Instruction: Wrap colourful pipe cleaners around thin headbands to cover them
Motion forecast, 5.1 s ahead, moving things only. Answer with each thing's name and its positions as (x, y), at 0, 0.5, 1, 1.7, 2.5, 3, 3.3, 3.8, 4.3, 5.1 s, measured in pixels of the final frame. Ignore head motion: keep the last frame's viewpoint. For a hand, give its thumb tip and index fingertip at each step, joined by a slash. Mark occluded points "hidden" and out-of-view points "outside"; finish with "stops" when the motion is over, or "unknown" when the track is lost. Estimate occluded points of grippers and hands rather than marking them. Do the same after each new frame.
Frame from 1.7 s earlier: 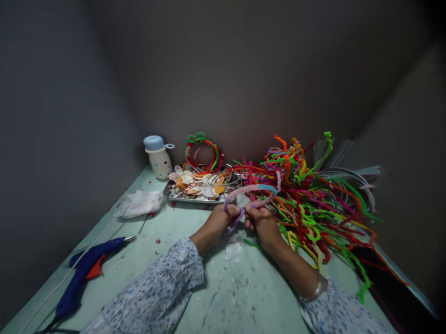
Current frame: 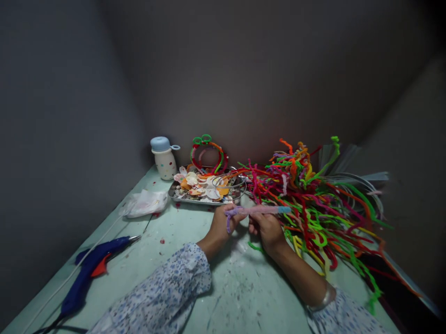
headband wrapped in pink, blue and purple pipe cleaners: (259, 210) (254, 205) (257, 214) (255, 218) (262, 200) (264, 207) (264, 208) (265, 215) (262, 210) (259, 208)
left hand: (249, 212)/(243, 218) (244, 211)/(243, 217) (245, 208)/(243, 217) (243, 206)/(244, 218) (239, 200)/(241, 209) (245, 211)/(249, 208) (244, 210)/(249, 211) (241, 211)/(248, 210) (243, 210)/(246, 211) (245, 212)/(245, 218)
right hand: (251, 212)/(251, 223) (248, 211)/(249, 224) (247, 211)/(246, 217) (248, 211)/(247, 215) (250, 209)/(249, 220) (250, 208)/(249, 222) (251, 208)/(249, 221) (250, 211)/(249, 213) (252, 208)/(251, 216) (250, 208)/(251, 220)

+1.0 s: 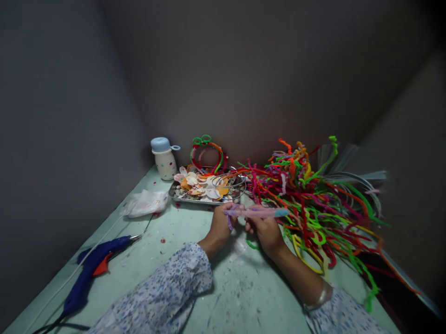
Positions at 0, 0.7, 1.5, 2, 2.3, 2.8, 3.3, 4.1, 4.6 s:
headband wrapped in pink, blue and purple pipe cleaners: (256, 213) (255, 217) (262, 200) (263, 206) (263, 208) (264, 214) (262, 209) (258, 207) (257, 202)
left hand: (245, 207)/(243, 216) (243, 205)/(243, 217) (239, 200)/(241, 208) (245, 210)/(249, 207) (244, 210)/(248, 210) (240, 210)/(247, 209) (242, 209)/(246, 210) (245, 212)/(245, 217) unknown

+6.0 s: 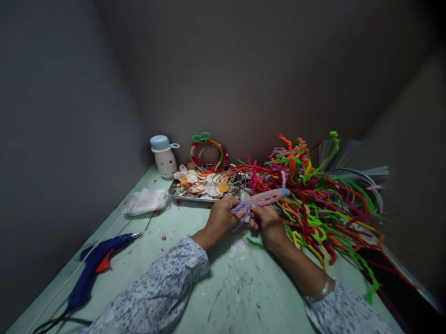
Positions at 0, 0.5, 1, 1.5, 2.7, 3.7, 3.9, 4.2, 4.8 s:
headband wrapped in pink, blue and purple pipe cleaners: (261, 198) (260, 204) (259, 201) (259, 204) (261, 213) (271, 222) (268, 219) (264, 209) (259, 200)
left hand: (244, 211)/(245, 211) (246, 211)/(243, 212) (247, 207)/(242, 212) (248, 207)/(240, 215) (243, 202)/(243, 214) (246, 208)/(248, 206) (245, 208)/(246, 210) (245, 209)/(244, 216) (253, 212)/(241, 218)

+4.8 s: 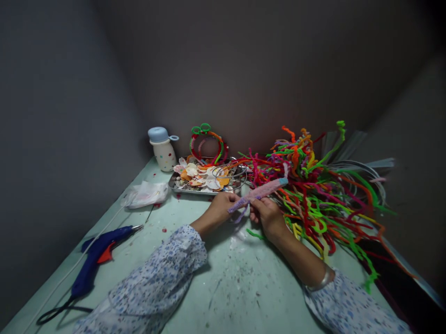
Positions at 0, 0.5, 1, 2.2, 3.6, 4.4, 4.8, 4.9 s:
left hand: (254, 204)/(242, 210) (255, 204)/(241, 209) (250, 203)/(243, 212) (250, 201)/(249, 209) (251, 206)/(248, 215) (253, 214)/(255, 213) (254, 210)/(249, 207) (254, 209)/(247, 207)

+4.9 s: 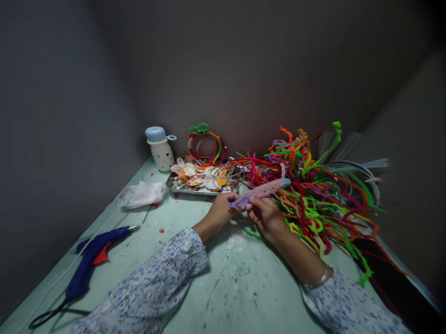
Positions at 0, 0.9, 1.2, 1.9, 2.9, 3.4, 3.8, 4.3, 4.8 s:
headband wrapped in pink, blue and purple pipe cleaners: (261, 191) (260, 201) (264, 201) (258, 195) (259, 196) (257, 193) (261, 189) (261, 199) (259, 197)
left hand: (252, 208)/(245, 207) (250, 207)/(239, 205) (250, 206)/(243, 204) (244, 201)/(241, 204) (242, 197)/(240, 204) (242, 197)/(240, 206) (241, 200)/(242, 198) stops

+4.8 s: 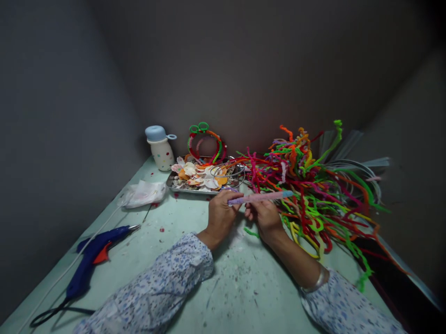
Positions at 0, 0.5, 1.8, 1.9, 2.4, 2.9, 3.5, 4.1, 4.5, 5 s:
headband wrapped in pink, blue and purple pipe cleaners: (261, 197) (260, 198) (259, 197) (258, 197) (258, 196) (257, 194) (257, 191) (257, 186) stops
left hand: (241, 200)/(246, 196) (239, 202)/(246, 200) (246, 202)/(246, 207) (246, 201)/(245, 205) (245, 201)/(243, 208) (245, 201)/(243, 208) (246, 199)/(243, 209) (247, 199)/(248, 210) (247, 206)/(247, 207) (245, 203)/(245, 204)

